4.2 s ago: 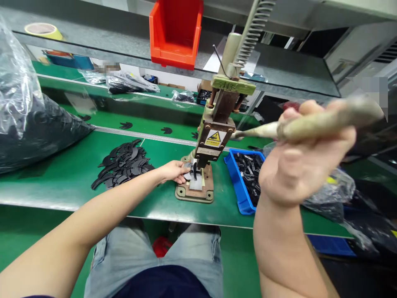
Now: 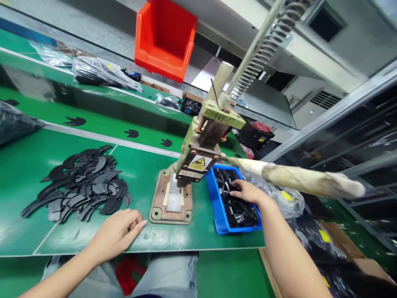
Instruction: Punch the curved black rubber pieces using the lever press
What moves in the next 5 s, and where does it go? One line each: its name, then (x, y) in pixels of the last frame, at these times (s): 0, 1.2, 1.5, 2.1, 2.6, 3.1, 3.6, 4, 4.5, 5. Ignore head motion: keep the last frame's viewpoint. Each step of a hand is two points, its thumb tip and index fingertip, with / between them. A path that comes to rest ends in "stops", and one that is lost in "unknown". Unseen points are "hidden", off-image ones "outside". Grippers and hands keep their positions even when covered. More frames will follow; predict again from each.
cream press lever handle: (273, 173) (273, 173) (273, 173) (273, 173) (270, 173) (234, 205) (223, 199) (224, 199) (226, 200) (227, 203)
small black plastic clip: hidden (176, 223) (166, 228) (163, 236) (169, 191) (172, 188) hidden hidden hidden hidden
curved black rubber piece: hidden hidden hidden hidden hidden hidden hidden (123, 181) (150, 186) (166, 187)
left hand: (144, 222)/(137, 228) (172, 231)/(180, 220) (162, 228)/(164, 228) (157, 245)/(165, 236) (162, 193)/(165, 192) (167, 190)/(174, 190) (116, 184)/(126, 177) (122, 181)/(127, 182) (150, 188)/(148, 186) (170, 185)/(160, 188)
right hand: (231, 182)/(232, 178) (183, 225)/(181, 225) (172, 234)/(169, 223) (171, 239)/(165, 234) (274, 192)/(276, 169) (232, 237)/(234, 245) (218, 232)/(222, 242) (217, 232)/(221, 243) (219, 233)/(221, 244) (221, 236)/(222, 244)

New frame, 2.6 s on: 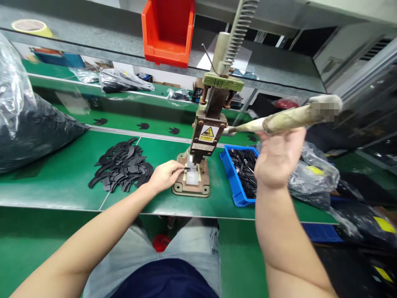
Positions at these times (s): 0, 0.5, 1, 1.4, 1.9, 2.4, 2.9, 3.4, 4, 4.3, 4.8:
cream press lever handle: (273, 124) (241, 158) (233, 159) (234, 160) (236, 160) (237, 163) (238, 162) (234, 160) stops
curved black rubber piece: hidden hidden hidden (150, 163) (171, 165) (185, 164) (189, 164) stops
curved black rubber piece: hidden hidden hidden hidden hidden hidden hidden hidden (161, 168) (168, 167) (177, 162)
left hand: (182, 170)/(184, 170) (186, 169)/(192, 169) (145, 165)/(152, 160) (150, 164)/(153, 165) (172, 168)/(170, 167) (188, 163)/(180, 167) (195, 167)/(190, 167) (169, 158)/(169, 157) (157, 171)/(160, 170) (165, 168)/(168, 169) (180, 164)/(174, 167)
right hand: (277, 139)/(280, 122) (240, 182)/(244, 191) (230, 186)/(235, 195) stops

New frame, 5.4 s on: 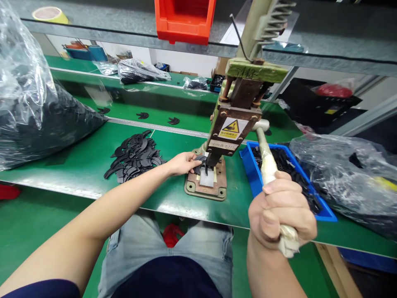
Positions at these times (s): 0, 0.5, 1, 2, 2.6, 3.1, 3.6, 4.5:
cream press lever handle: (269, 167) (303, 162) (354, 116) stops
small black plastic clip: hidden hidden (202, 178) (205, 195) (209, 203) hidden hidden hidden
curved black rubber piece: (207, 166) (207, 166) (203, 183) (205, 192) (205, 201) hidden hidden hidden
curved black rubber piece: (199, 163) (199, 162) (191, 177) (199, 196) (197, 203) hidden hidden hidden
left hand: (205, 163)/(197, 164) (207, 164)/(198, 165) (197, 179)/(185, 182) (204, 194)/(189, 201) (202, 195)/(196, 200) (191, 203)/(185, 207) stops
right hand: (269, 206)/(269, 218) (317, 202)/(355, 178) (202, 188)/(206, 179) (201, 207)/(197, 203) (216, 203)/(210, 198) unknown

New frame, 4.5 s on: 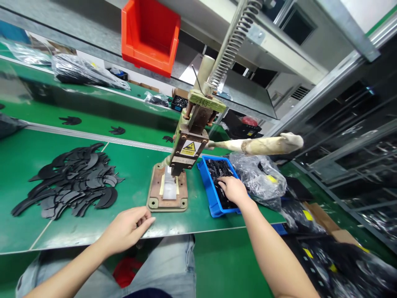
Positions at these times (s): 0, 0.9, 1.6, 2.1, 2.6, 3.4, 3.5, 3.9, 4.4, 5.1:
cream press lever handle: (248, 147) (248, 147) (248, 147) (248, 147) (250, 150) (214, 175) stops
small black plastic clip: hidden (160, 225) (162, 229) (164, 226) (167, 178) hidden hidden hidden hidden hidden
left hand: (153, 219)/(147, 225) (156, 231)/(166, 222) (154, 232)/(163, 224) (153, 229)/(160, 221) (162, 180)/(167, 179) (122, 173)/(127, 168) (109, 176)/(117, 169) (108, 181)/(118, 172) (114, 171)/(118, 171) (113, 192)/(118, 188)
right hand: (217, 184)/(219, 181) (164, 225)/(165, 217) (168, 231)/(166, 224) (172, 224)/(169, 220) (312, 149)/(251, 135) (211, 207)/(210, 206) stops

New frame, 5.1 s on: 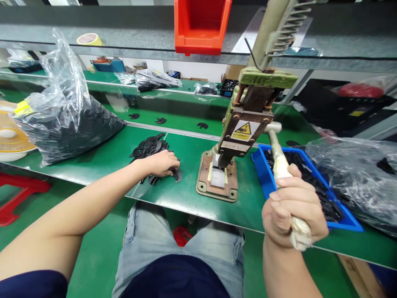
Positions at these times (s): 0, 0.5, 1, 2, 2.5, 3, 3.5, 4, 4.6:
cream press lever handle: (282, 167) (283, 170) (283, 168) (282, 169) (281, 169) (280, 167) (287, 169) (361, 119) (361, 119)
small black plastic clip: hidden hidden hidden hidden hidden hidden hidden (213, 177) (214, 191)
curved black rubber piece: (177, 173) (209, 164) (215, 162) (218, 168) (218, 168) (218, 168) (216, 168) (216, 177) (211, 188)
curved black rubber piece: hidden hidden hidden (189, 173) (207, 163) (210, 165) (210, 169) (204, 176) (205, 188)
left hand: (172, 174)/(175, 171) (214, 165)/(206, 165) (220, 167)/(215, 167) (188, 174)/(188, 172) (214, 164)/(207, 165) (216, 165)/(206, 166) (218, 166)/(208, 168) (204, 171)/(194, 177) (206, 187)/(195, 193)
right hand: (278, 206)/(276, 209) (278, 206)/(277, 211) (281, 208)/(277, 212) (281, 207)/(276, 209) (280, 205)/(277, 209) (286, 205)/(278, 210) (293, 202)/(292, 199) (237, 180)/(242, 167) (211, 195)/(209, 190)

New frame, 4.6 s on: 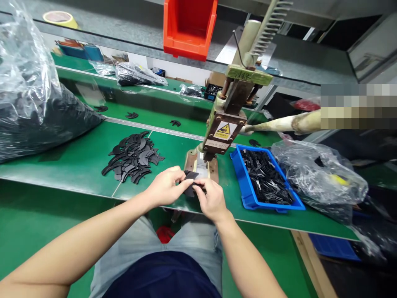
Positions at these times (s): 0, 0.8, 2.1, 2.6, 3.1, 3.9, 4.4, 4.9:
small black plastic clip: (198, 184) (203, 189) (235, 169) hidden hidden hidden hidden hidden
curved black rubber piece: (195, 181) (207, 191) (233, 172) hidden hidden hidden hidden hidden
curved black rubber piece: (190, 181) (194, 184) (227, 172) hidden hidden hidden hidden hidden
left hand: (191, 180)/(181, 186) (201, 184)/(194, 190) (184, 184)/(183, 186) (183, 189)/(183, 192) (184, 189)/(180, 195) (184, 190)/(181, 194) stops
right hand: (195, 188)/(194, 184) (198, 189)/(199, 186) (240, 167)/(237, 167) unknown

